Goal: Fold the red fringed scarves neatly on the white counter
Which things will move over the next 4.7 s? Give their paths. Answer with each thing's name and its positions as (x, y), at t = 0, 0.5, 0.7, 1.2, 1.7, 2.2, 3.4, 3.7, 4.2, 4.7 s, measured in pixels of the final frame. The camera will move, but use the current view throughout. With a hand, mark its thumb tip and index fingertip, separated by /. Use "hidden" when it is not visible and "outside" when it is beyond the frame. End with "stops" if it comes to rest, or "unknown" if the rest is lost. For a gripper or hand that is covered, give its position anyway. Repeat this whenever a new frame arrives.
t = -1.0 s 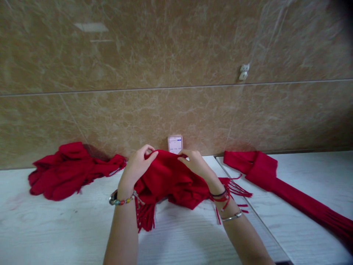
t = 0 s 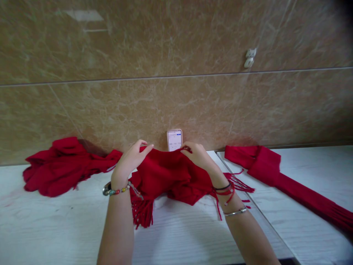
red fringed scarf: (170, 177) (171, 178) (166, 176) (175, 182) (162, 179) (172, 189) (162, 189) (169, 192) (163, 189) (156, 185)
left hand: (152, 148)/(150, 146) (158, 145)/(160, 151) (141, 144)/(143, 150) (163, 150)/(164, 154) (120, 143)/(120, 140) (171, 155)/(174, 157) (135, 157)/(137, 160) (170, 163)/(172, 160) (154, 167)/(154, 160) (134, 156)/(136, 161)
right hand: (182, 152)/(179, 151) (179, 157)/(178, 157) (181, 155)/(181, 154) (183, 161)/(182, 159) (192, 151)/(185, 150) (184, 156)/(181, 156) (181, 160)/(178, 159) (179, 158)/(174, 158) (176, 160)/(175, 160) (180, 159)/(177, 159)

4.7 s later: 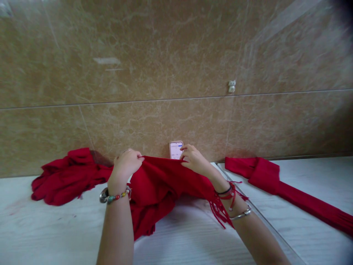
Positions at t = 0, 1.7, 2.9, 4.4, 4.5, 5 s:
left hand: (142, 158)/(143, 163) (146, 165)/(146, 155) (156, 154)/(163, 153) unknown
right hand: (182, 163)/(179, 163) (178, 162)/(174, 159) (174, 163)/(170, 159) (180, 158)/(177, 156) (184, 154)/(180, 152) (182, 155)/(179, 154)

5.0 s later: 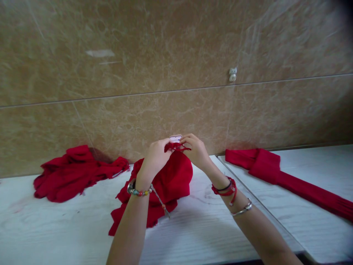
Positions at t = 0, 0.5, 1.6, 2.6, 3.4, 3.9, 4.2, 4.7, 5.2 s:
red fringed scarf: (164, 185) (160, 184) (159, 184) (156, 176) (173, 194) (175, 192) (173, 196) (172, 200) (175, 200)
left hand: (173, 149)/(176, 145) (160, 144)/(165, 145) (147, 150)/(150, 144) (127, 133)/(129, 135) (154, 145)/(155, 150) (159, 145)/(159, 149) (149, 160)/(150, 162) (164, 171)/(163, 160) (163, 169)/(166, 171)
right hand: (181, 149)/(178, 148) (167, 160)/(166, 156) (190, 142)/(190, 143) (194, 145)/(195, 146) (183, 161)/(180, 155) (172, 161)/(172, 162) (182, 170)/(182, 172) (180, 171)/(180, 172) (183, 174)/(181, 173)

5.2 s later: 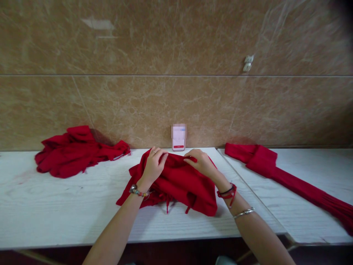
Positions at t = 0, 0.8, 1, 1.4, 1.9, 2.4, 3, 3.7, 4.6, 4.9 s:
red fringed scarf: (175, 183) (175, 185) (176, 185) (175, 185) (171, 178) (166, 179) (172, 187) (165, 189) (167, 194) (168, 192)
left hand: (167, 154)/(168, 156) (178, 167)/(180, 160) (176, 166)/(180, 163) (174, 162)/(176, 165) (149, 146)/(151, 148) (140, 145)/(142, 146) (177, 162)/(180, 163) (142, 146)/(144, 146) (168, 154)/(169, 159) (166, 152)/(167, 154)
right hand: (185, 160)/(183, 159) (184, 159)/(182, 158) (186, 159)/(183, 159) (186, 159)/(183, 159) (193, 156)/(190, 153) (191, 155)/(192, 158) (184, 159)/(184, 160) (189, 155)/(187, 154) (180, 164)/(177, 162) (186, 163)/(186, 160)

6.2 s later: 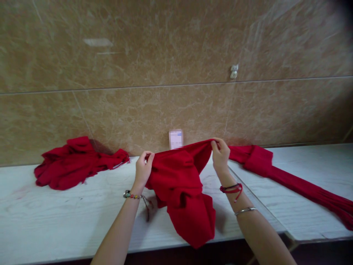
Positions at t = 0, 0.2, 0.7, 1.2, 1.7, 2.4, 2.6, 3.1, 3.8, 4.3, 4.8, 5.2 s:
red fringed scarf: (181, 187) (190, 188) (172, 165) (159, 173) (160, 173) (156, 170) (158, 174) (162, 171) (159, 180) (152, 173) (164, 179) (163, 177)
left hand: (153, 154)/(153, 156) (160, 157)/(161, 157) (153, 173)/(162, 174) (175, 168)/(179, 157) (173, 166)/(173, 166) (132, 152)/(132, 151) (124, 152)/(123, 153) (118, 154)/(118, 154) (173, 171)/(175, 163) (132, 154)/(132, 154) (114, 157)/(115, 157) (121, 157)/(123, 157)
right hand: (212, 142)/(209, 141) (215, 142)/(213, 142) (216, 143)/(213, 146) (188, 157)/(187, 160) (185, 163)/(185, 164) (191, 157)/(193, 156) (195, 165)/(193, 158) (213, 145)/(213, 146) (193, 155)/(192, 155) (192, 166)/(192, 166) (199, 158)/(200, 159) (203, 165)/(204, 166)

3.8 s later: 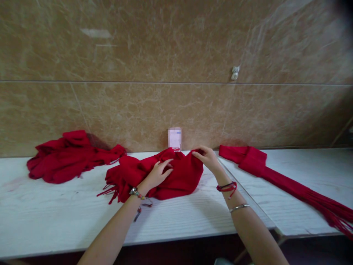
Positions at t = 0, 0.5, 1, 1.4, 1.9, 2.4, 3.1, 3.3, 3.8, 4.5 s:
red fringed scarf: (157, 177) (151, 169) (162, 175) (161, 174) (163, 166) (159, 166) (159, 181) (161, 187) (157, 183) (158, 176)
left hand: (172, 168)/(174, 161) (131, 150)/(131, 150) (112, 153)/(113, 152) (119, 153)/(121, 152) (101, 143)/(103, 143) (87, 122)/(87, 125) (159, 166)/(159, 162) (152, 175)/(154, 168) (154, 216)/(162, 202) (155, 176)/(161, 170)
right hand: (192, 153)/(191, 153) (190, 164)/(190, 164) (197, 156)/(198, 157) (201, 163)/(202, 164) (214, 145)/(219, 147) (226, 132)/(226, 134) (193, 163)/(192, 157) (193, 170)/(191, 164) (204, 193)/(197, 188) (166, 186)/(164, 182)

